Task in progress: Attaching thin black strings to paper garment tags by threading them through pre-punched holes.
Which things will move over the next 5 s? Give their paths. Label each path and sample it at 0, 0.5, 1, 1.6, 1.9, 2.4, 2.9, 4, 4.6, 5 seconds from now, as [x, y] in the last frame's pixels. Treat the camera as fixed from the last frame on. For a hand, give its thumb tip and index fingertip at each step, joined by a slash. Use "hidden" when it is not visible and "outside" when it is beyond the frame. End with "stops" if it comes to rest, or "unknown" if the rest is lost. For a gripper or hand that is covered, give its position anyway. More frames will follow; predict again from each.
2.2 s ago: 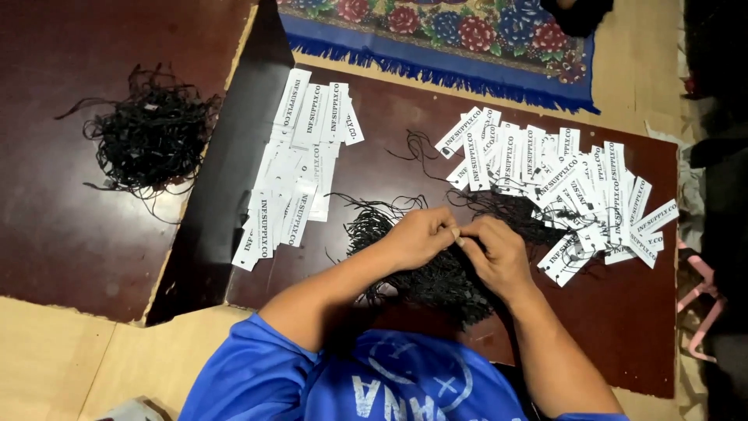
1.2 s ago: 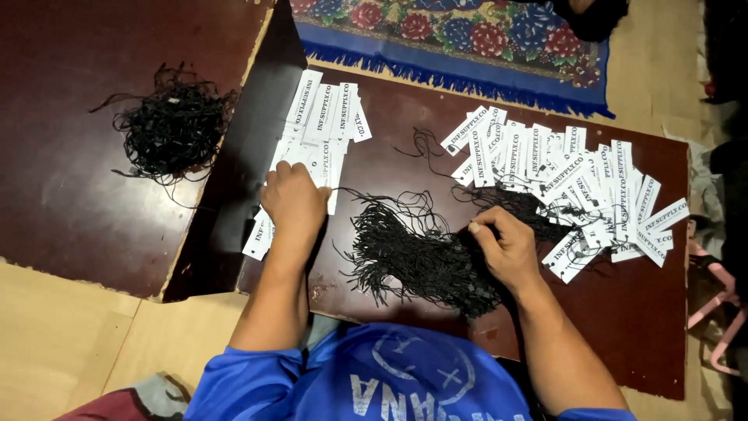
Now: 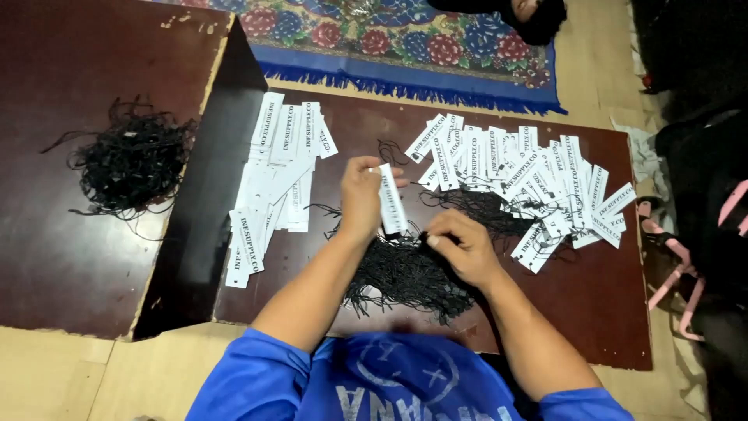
white paper garment tag: [392, 199] [422, 202] [410, 200] [425, 230] [427, 232] [428, 235] [444, 220] [445, 221] [442, 223] [421, 245]
thin black string: [424, 237] [437, 230] [440, 225] [445, 219] [447, 216] [447, 216] [448, 219] [450, 220] [444, 219] [442, 223]
left hand: [378, 173]/[378, 160] [406, 188]/[409, 175] [406, 182]/[410, 170] [433, 213]/[443, 203] [435, 216]/[444, 204] [435, 219]/[444, 208] [441, 224]/[449, 210] [447, 226]/[449, 214] [441, 226]/[442, 218] [437, 221]/[442, 220]
right hand: [425, 235]/[426, 237] [439, 226]/[436, 226] [445, 221]/[444, 221] [449, 214]/[446, 218] [451, 213]/[448, 219] [450, 216]/[448, 219] [450, 215]/[448, 221] [454, 217]/[452, 220] [445, 218]/[441, 224] [439, 223]/[441, 229]

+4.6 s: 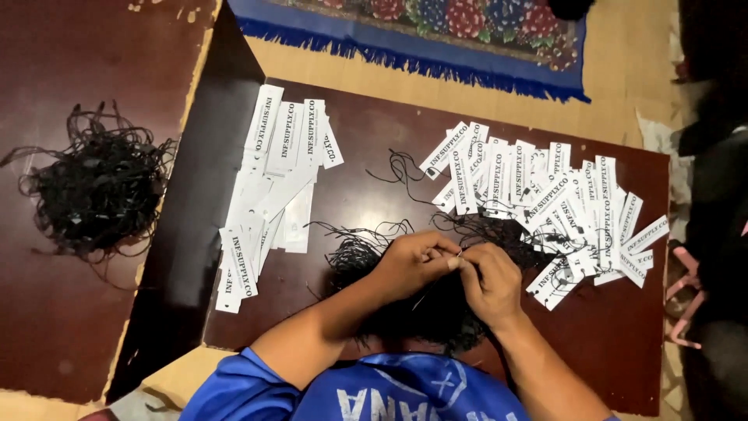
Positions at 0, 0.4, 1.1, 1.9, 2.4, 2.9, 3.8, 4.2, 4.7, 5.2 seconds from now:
white paper garment tag: [457, 258] [432, 279] [433, 279] [425, 294] [427, 286] [433, 301] [436, 306] [436, 300] [437, 293] [416, 269]
thin black string: [460, 255] [457, 259] [457, 263] [445, 266] [447, 256] [447, 270] [447, 272] [446, 268] [439, 256] [422, 235]
left hand: [456, 261]/[458, 251] [451, 254]/[456, 252] [451, 250]/[453, 253] [440, 258]/[439, 256] [443, 250]/[439, 251] [441, 263]/[438, 264] [441, 267]/[441, 269] [439, 263]/[441, 262] [438, 258]/[438, 249] [418, 234]/[418, 235]
right hand: [462, 255]/[456, 260] [455, 259]/[455, 265] [460, 265]/[458, 269] [445, 271]/[445, 272] [448, 260]/[449, 262] [448, 273]/[445, 276] [451, 271]/[447, 275] [451, 268]/[446, 270] [443, 258]/[439, 261] [424, 239]/[422, 241]

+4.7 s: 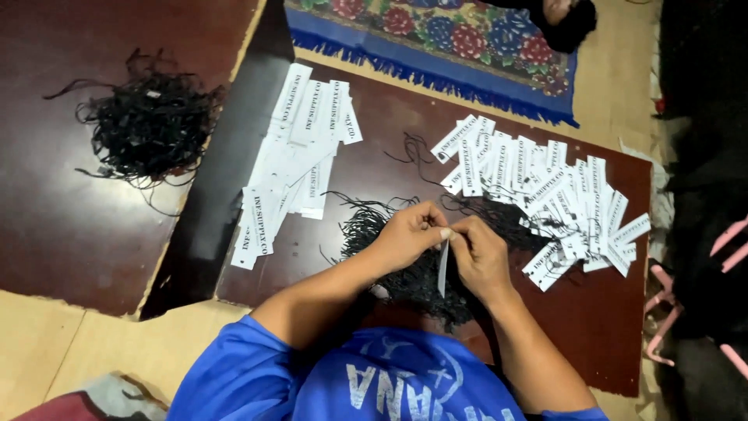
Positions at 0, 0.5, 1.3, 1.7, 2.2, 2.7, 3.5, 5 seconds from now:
white paper garment tag: [443, 264] [424, 242] [424, 246] [429, 241] [430, 244] [429, 249] [420, 233] [448, 183]
thin black string: [448, 230] [432, 210] [428, 214] [426, 207] [432, 212] [435, 217] [441, 224] [443, 221]
left hand: [445, 233]/[445, 225] [429, 209]/[428, 211] [419, 209]/[423, 202] [421, 207]/[423, 200] [426, 215]/[432, 208] [432, 218]/[433, 213] [437, 219]/[433, 229] [438, 219]/[432, 230]
right hand: [452, 231]/[447, 233] [434, 213]/[432, 216] [435, 219]/[430, 222] [437, 216]/[431, 216] [439, 224]/[436, 216] [441, 226]/[438, 212] [444, 227]/[448, 230] [464, 208]/[466, 209]

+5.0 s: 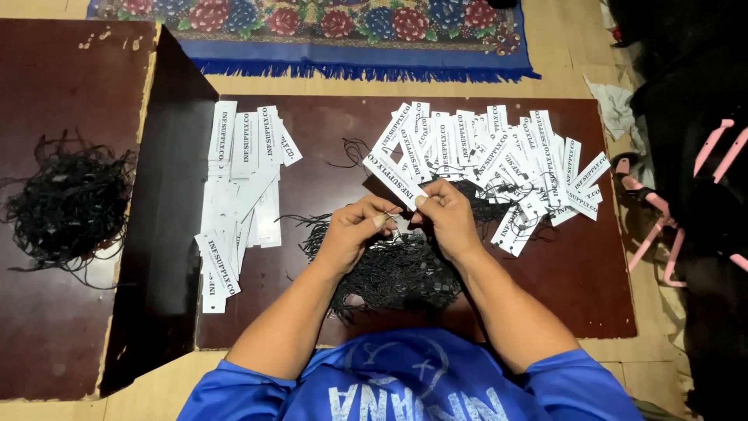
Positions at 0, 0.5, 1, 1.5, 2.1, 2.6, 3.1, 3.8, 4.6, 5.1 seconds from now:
white paper garment tag: [394, 179] [400, 173] [398, 180] [437, 151] [513, 136] [500, 160] stops
thin black string: [395, 218] [392, 215] [397, 215] [417, 199] [470, 197] hidden hidden hidden hidden hidden
left hand: [385, 219]/[383, 230] [369, 209]/[365, 222] [369, 209]/[361, 221] [381, 215]/[377, 228] [378, 213]/[384, 207] [396, 232]/[392, 229] [398, 230]/[391, 230] [393, 223]/[389, 224] [383, 211]/[379, 216] [395, 222]/[391, 227]
right hand: [416, 198]/[418, 199] [422, 195]/[428, 193] [425, 197]/[430, 186] [458, 176]/[457, 166] [512, 164]/[509, 157] [438, 195]/[434, 188] [400, 231]/[398, 228] [404, 228]/[400, 217] [427, 219]/[428, 231] [399, 230]/[395, 222]

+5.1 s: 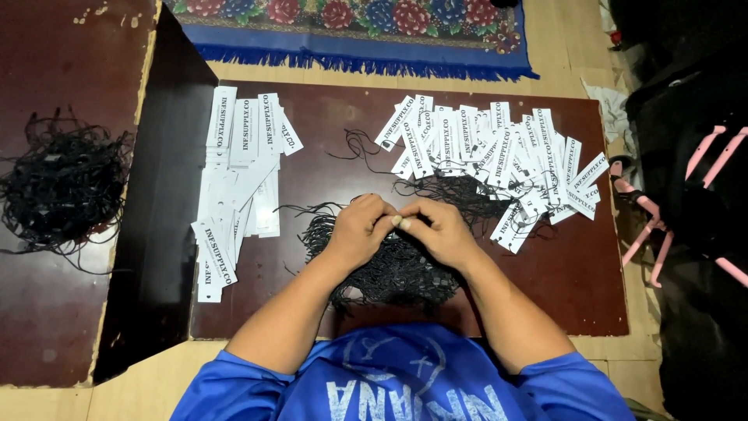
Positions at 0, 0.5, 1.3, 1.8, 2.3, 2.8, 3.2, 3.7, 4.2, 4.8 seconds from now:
white paper garment tag: [255, 179] [255, 179] [255, 179] [262, 165] [329, 171] [380, 179] [391, 220] [399, 228] [395, 232] [392, 245]
left hand: [397, 215]/[393, 220] [391, 211]/[387, 216] [317, 178]/[304, 175] [251, 180]/[244, 181] [312, 188]/[324, 168] [371, 191]/[366, 193] [391, 217]/[401, 195] [400, 221]/[403, 201] [404, 221]/[407, 204] [396, 212]/[397, 217]
right hand: [401, 223]/[397, 215] [418, 204]/[417, 198] [399, 222]/[397, 226] [399, 221]/[398, 224] [399, 220]/[395, 221] [402, 218]/[401, 217] [408, 210]/[406, 211] [411, 209]/[408, 212] [410, 209]/[409, 214] [401, 218]/[404, 222]

